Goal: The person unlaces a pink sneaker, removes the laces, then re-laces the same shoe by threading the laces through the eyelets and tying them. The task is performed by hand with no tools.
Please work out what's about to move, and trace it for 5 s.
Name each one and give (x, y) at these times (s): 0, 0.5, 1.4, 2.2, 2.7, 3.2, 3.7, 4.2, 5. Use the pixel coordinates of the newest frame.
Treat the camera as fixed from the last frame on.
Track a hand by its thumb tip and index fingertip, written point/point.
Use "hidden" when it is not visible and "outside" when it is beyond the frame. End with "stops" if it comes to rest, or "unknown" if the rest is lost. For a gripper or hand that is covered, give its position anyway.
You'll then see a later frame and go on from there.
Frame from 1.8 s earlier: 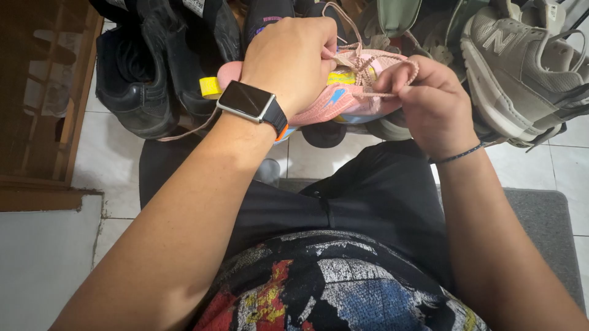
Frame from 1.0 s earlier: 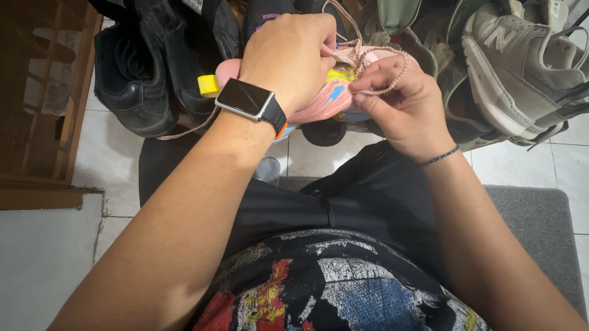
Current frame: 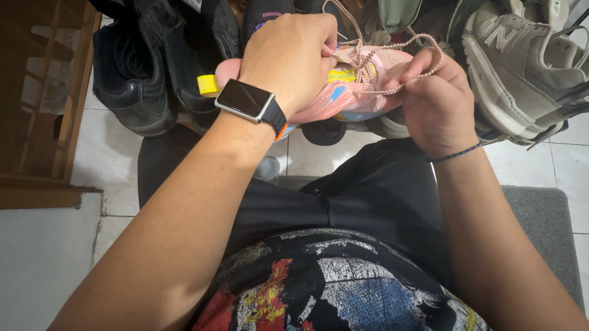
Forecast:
pink shoelace: (387, 51) (384, 55) (396, 79) (393, 82) (392, 84) (391, 80) (391, 81) (391, 89) (393, 87)
right hand: (414, 80)/(412, 82) (366, 115)/(363, 86) (374, 83)/(374, 77) (353, 107)/(363, 81) (356, 94)/(356, 86) (364, 88)/(367, 82) (361, 102)/(369, 77) (355, 96)/(358, 87) (357, 94)/(358, 87)

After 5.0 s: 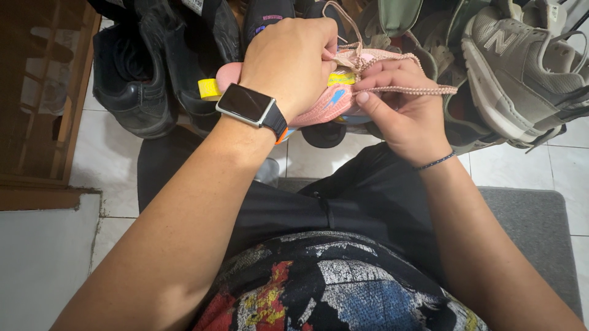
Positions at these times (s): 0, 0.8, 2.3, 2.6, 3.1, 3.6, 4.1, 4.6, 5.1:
pink shoelace: (394, 89) (398, 78) (394, 88) (394, 89) (396, 86) (398, 91) (396, 90) (396, 86) (396, 93)
right hand: (358, 96)/(358, 89) (378, 83)/(381, 81) (364, 107)/(371, 89) (356, 102)/(358, 91) (369, 101)/(370, 97) (362, 112)/(364, 90) (357, 102)/(359, 91) (382, 96)/(379, 99) (356, 101)/(357, 92)

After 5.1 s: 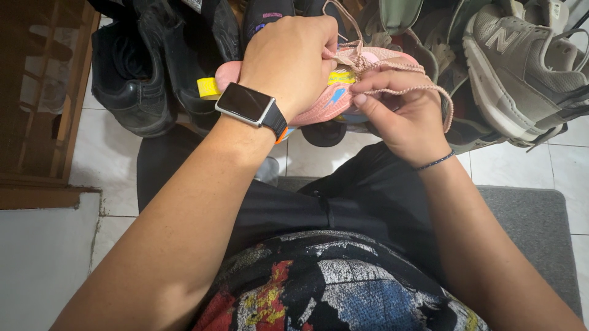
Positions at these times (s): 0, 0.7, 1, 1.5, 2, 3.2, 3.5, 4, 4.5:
pink shoelace: (396, 92) (400, 92) (400, 96) (397, 91) (397, 105) (403, 108) (395, 99) (391, 89) (395, 80)
right hand: (356, 100)/(357, 90) (379, 104)/(375, 105) (358, 104)/(357, 93) (362, 99)/(362, 98) (370, 116)/(369, 98) (365, 114)/(370, 99) (357, 102)/(357, 92) (363, 96)/(366, 95) (370, 106)/(374, 81)

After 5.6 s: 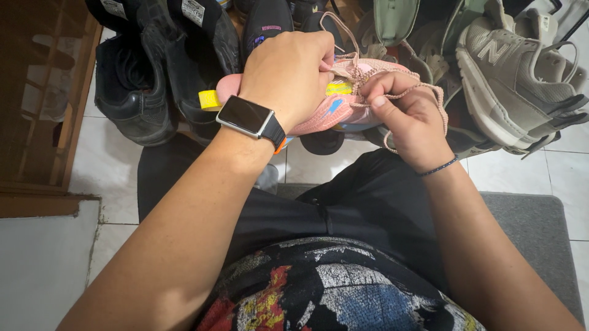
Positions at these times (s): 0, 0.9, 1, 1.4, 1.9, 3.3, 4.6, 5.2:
pink sneaker: (329, 104) (327, 103) (327, 103) (326, 103) (327, 103) (331, 86) (345, 83) (345, 83)
pink shoelace: (396, 97) (392, 98) (391, 99) (390, 103) (387, 92) (363, 75) (345, 34) (345, 30)
left hand: (325, 69)/(324, 63) (323, 69)/(322, 62) (324, 68)/(323, 62) (322, 69)/(323, 60) (325, 68)/(324, 59) (306, 43)/(310, 30) (329, 54)/(319, 46) (331, 47)/(317, 39)
right hand: (373, 102)/(372, 104) (367, 105)/(368, 106) (374, 107)/(373, 108) (359, 118)/(363, 101) (359, 99)/(360, 95) (394, 148)/(398, 144) (369, 61)/(381, 75) (363, 52)/(377, 66)

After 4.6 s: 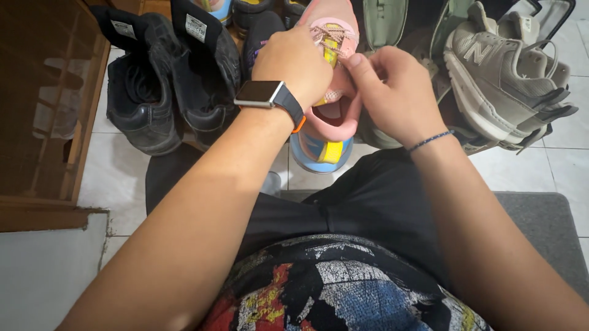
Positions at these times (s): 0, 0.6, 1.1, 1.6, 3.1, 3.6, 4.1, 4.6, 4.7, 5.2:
pink sneaker: (335, 85) (334, 84) (332, 84) (330, 81) (302, 87) (322, 92) (300, 86) (308, 91) (298, 90) (299, 84)
pink shoelace: (331, 39) (330, 34) (322, 29) (318, 22) (262, 112) (256, 149) (268, 118) (282, 114) (163, 152) (350, 64)
left hand: (318, 58)/(309, 51) (320, 51)/(307, 45) (320, 30)/(309, 44) (318, 34)/(306, 44) (321, 44)/(329, 36) (317, 102)/(318, 90) unknown
right hand: (354, 62)/(369, 75) (347, 54)/(363, 67) (400, 38)/(395, 43) (324, 25)/(324, 26) (355, 78)/(366, 64) (354, 85)/(360, 80) (350, 90)/(348, 78) (359, 92)/(363, 91) (351, 90)/(351, 86) (354, 85)/(356, 82)

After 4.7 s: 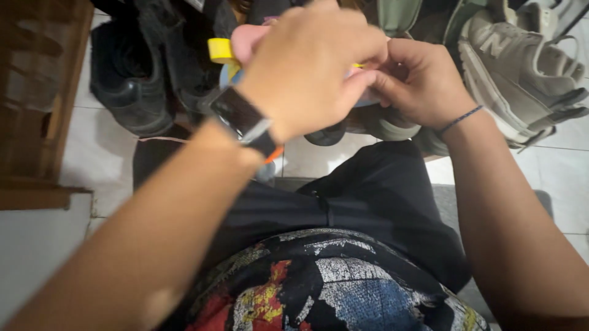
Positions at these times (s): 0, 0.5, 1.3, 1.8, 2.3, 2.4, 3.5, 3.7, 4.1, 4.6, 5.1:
pink sneaker: (311, 75) (313, 68) (310, 72) (311, 70) (312, 68) (313, 67) (315, 64) stops
pink shoelace: (166, 139) (369, 48) (366, 54) (366, 48) (366, 52) (368, 53) (365, 53) (366, 60) (366, 53) (366, 59) (368, 60)
left hand: (402, 68)/(397, 53) (359, 75)/(353, 63) (357, 79)/(350, 67) (356, 78)/(352, 67) (358, 80)/(354, 62) (359, 81)/(355, 63) (357, 74)/(349, 67) (355, 74)/(348, 67) (358, 71)/(349, 64) (357, 72)/(347, 65) (354, 68)/(348, 61)
right hand: (368, 77)/(369, 73) (371, 72)/(375, 69) (375, 78)/(369, 69) (376, 69)/(375, 70) (373, 80)/(367, 69) (374, 76)/(369, 71) (372, 80)/(373, 75) (378, 81)/(380, 82) (370, 79)/(371, 70) (369, 85)/(377, 81) (361, 83)/(369, 80)

